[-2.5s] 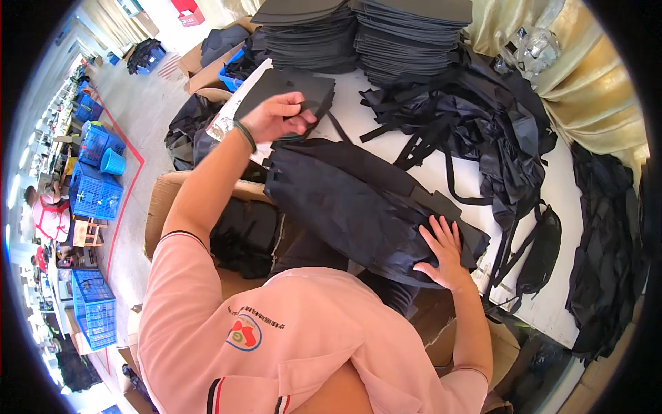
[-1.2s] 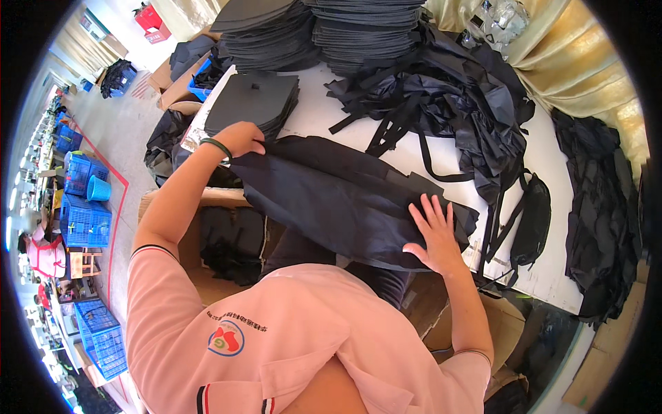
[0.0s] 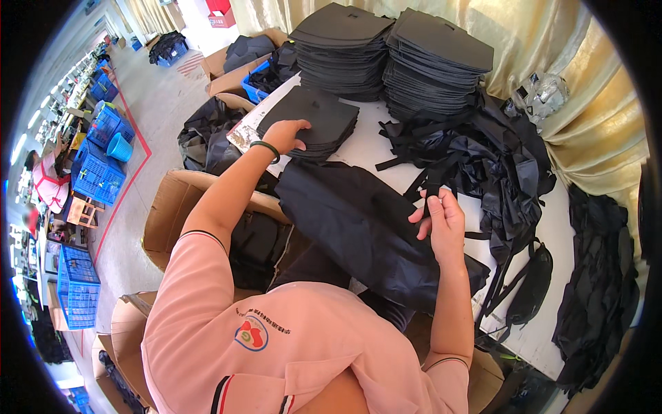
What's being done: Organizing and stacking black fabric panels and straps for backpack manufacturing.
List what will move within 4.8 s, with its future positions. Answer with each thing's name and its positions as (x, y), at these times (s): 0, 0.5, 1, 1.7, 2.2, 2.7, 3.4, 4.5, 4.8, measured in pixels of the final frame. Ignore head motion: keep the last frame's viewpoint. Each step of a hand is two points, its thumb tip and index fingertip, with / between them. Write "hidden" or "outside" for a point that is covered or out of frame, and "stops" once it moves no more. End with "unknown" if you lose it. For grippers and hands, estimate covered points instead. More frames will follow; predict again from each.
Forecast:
black webbing strap: (431, 188) (415, 184) (415, 185) (414, 192) (422, 184) (421, 176) (418, 201) (419, 236) (419, 236)
dark gray slotted foam panel: (312, 114) (312, 112) (327, 97) (325, 122) (318, 116) (402, 164) (436, 241) (453, 278) (455, 280)
left hand: (304, 147)/(310, 127) (301, 137)/(308, 124) (299, 129)/(310, 114) (309, 152)/(315, 136) (301, 140)/(314, 124) (322, 185)/(341, 172) (400, 193)/(409, 189) (420, 250)/(434, 242) (421, 253)/(437, 250)
right hand: (432, 197)/(422, 199) (416, 196)/(415, 191) (414, 194)/(416, 191) (416, 201)/(416, 195) (423, 193)/(423, 189) (416, 179)/(417, 180) (415, 225)/(410, 207) (445, 268)/(457, 238) (445, 268)/(460, 242)

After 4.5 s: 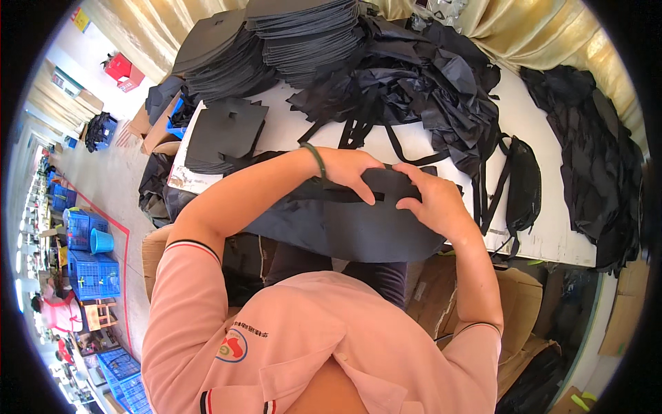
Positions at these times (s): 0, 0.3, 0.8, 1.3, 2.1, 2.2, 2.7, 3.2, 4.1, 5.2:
dark gray slotted foam panel: (381, 219) (388, 220) (388, 217) (419, 208) stops
black fabric panel: hidden hidden hidden (440, 119) (381, 135) (377, 139) hidden (561, 174) (344, 225) (315, 201)
left hand: (370, 201)/(384, 186) (374, 204)/(391, 192) (386, 188)/(402, 164) (367, 250)/(391, 214) (372, 152)/(388, 115) (381, 158)/(399, 121) (389, 170)/(441, 103) (366, 135)/(383, 93) (233, 193)/(230, 183) (234, 157)/(231, 155)
right hand: (404, 207)/(402, 172) (408, 207)/(408, 174) (409, 202)/(413, 170) (413, 155)/(417, 134) (339, 207)/(330, 181) (343, 214)/(329, 180) unknown

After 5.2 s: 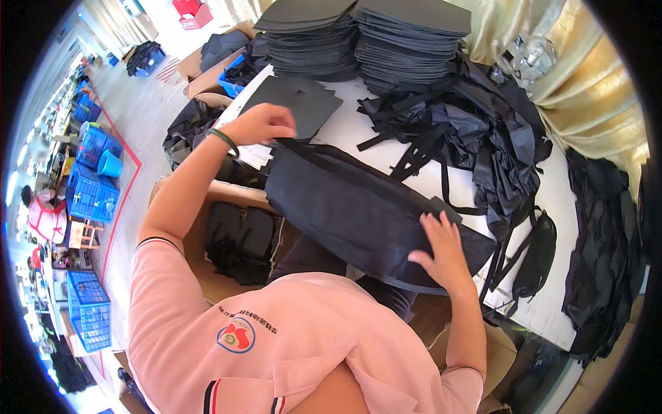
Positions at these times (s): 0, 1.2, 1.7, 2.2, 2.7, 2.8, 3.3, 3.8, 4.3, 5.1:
black fabric panel: (367, 212) (383, 229) stops
black webbing strap: hidden (375, 159) (407, 154) (401, 170) (416, 170) (401, 161) (358, 182) (423, 216) stops
dark gray slotted foam panel: (300, 106) (309, 85) (369, 126) (356, 198) (388, 202) (395, 210) (426, 246) stops
left hand: (294, 137)/(290, 134) (283, 117)/(291, 101) (312, 149)/(328, 134) (364, 182)/(381, 160) (367, 149)/(374, 142) (337, 117)/(338, 113) (261, 125)/(260, 112) (420, 228)/(438, 220) (422, 228)/(459, 211) (404, 215)/(420, 187)
right hand: (412, 254)/(426, 213) (384, 167)/(382, 165) (405, 163)/(404, 160) (385, 180)/(379, 167) (414, 197)/(408, 180) (427, 192)/(422, 174) (447, 229)/(447, 206) (446, 235)/(456, 204) (447, 238)/(457, 208) (453, 135)/(449, 126)

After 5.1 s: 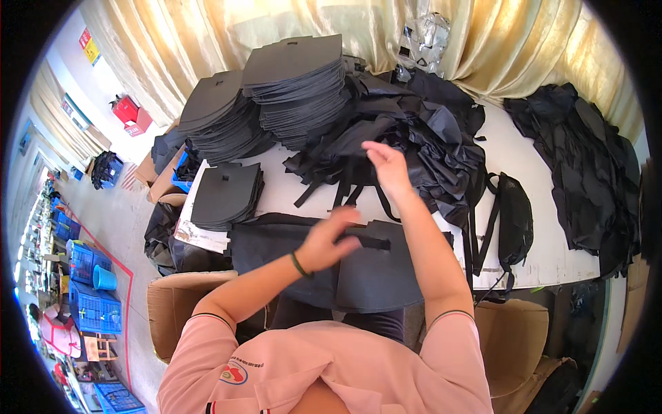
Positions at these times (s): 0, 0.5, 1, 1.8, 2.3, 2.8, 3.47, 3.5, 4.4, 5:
black fabric panel: (367, 140) (337, 165) (334, 158) (321, 190) (324, 157) (301, 207) (320, 277) (320, 269) (331, 261) (327, 260)
dark gray slotted foam panel: (225, 193) (225, 193) (225, 193) (225, 193) (225, 193) (225, 193) (225, 193) (225, 193) (225, 193) (209, 192)
left hand: (353, 247)/(355, 217) (309, 132)/(315, 128) (268, 149)/(282, 135) (291, 170)/(258, 118) (292, 168)/(295, 144) (264, 177)/(252, 161) (229, 252)/(230, 242) (236, 249)/(235, 238) (215, 229)/(213, 238) (252, 203)/(241, 193)
right hand: (369, 155)/(364, 149) (345, 129)/(349, 99) (385, 128)/(394, 91) (342, 141)/(315, 123) (357, 151)/(347, 136) (331, 288)/(328, 279) (407, 262)/(417, 256) (407, 255)/(417, 248) (380, 285)/(373, 250) (320, 225)/(317, 220)

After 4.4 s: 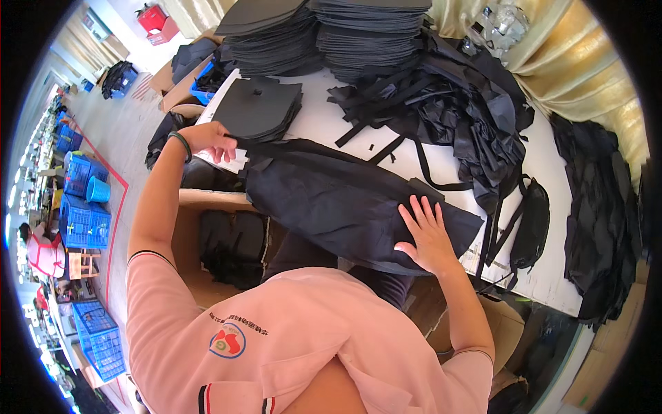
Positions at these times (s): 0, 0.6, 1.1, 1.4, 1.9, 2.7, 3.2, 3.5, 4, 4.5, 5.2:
black fabric panel: (352, 207) (311, 195) stops
black webbing strap: hidden (383, 155) (367, 165) (360, 162) (375, 139) (341, 152) (330, 175) (385, 193) stops
dark gray slotted foam panel: (258, 107) (234, 106) (251, 103) (267, 72) (363, 152) (366, 207) (412, 227) (410, 231) (405, 237) (412, 227) (412, 227)
left hand: (236, 146)/(231, 156) (286, 126)/(275, 113) (268, 126)/(267, 112) (248, 111)/(253, 99) (298, 185)/(316, 165) (299, 130)/(298, 127) (248, 131)/(242, 117) (402, 197)/(417, 179) (398, 212)/(421, 199) (385, 251)/(420, 225) (404, 189)/(415, 157)
right hand: (399, 247)/(404, 208) (365, 168)/(363, 162) (364, 172)/(359, 170) (354, 169)/(354, 165) (377, 149)/(376, 150) (411, 184)/(401, 160) (438, 204)/(435, 182) (431, 216)/(433, 182) (433, 216)/(435, 187) (451, 196)/(460, 178) (469, 130)/(479, 133)

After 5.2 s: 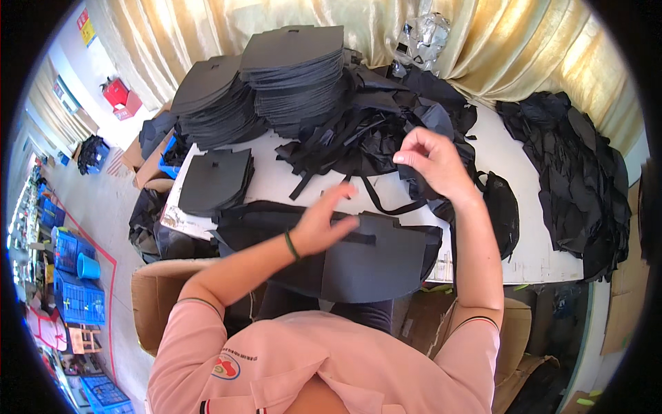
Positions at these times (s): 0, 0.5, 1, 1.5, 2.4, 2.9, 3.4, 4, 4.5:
black fabric panel: hidden (420, 175) (308, 106) (250, 96) (327, 131) (366, 127) (305, 276) (330, 258) (328, 261)
left hand: (356, 226)/(359, 195) outside (265, 411)/outside (243, 109)/(248, 87) (301, 154)/(287, 120) (277, 156)/(273, 148) (212, 259)/(208, 248) (276, 223)/(269, 215) (245, 235)/(236, 229)
right hand: (401, 156)/(412, 155) (412, 165)/(418, 166) (343, 44)/(330, 60) (235, 3)/(242, 38) (341, 52)/(326, 31) (369, 3)/outside (455, 254)/(451, 249) (437, 241)/(438, 236) (436, 246)/(438, 242)

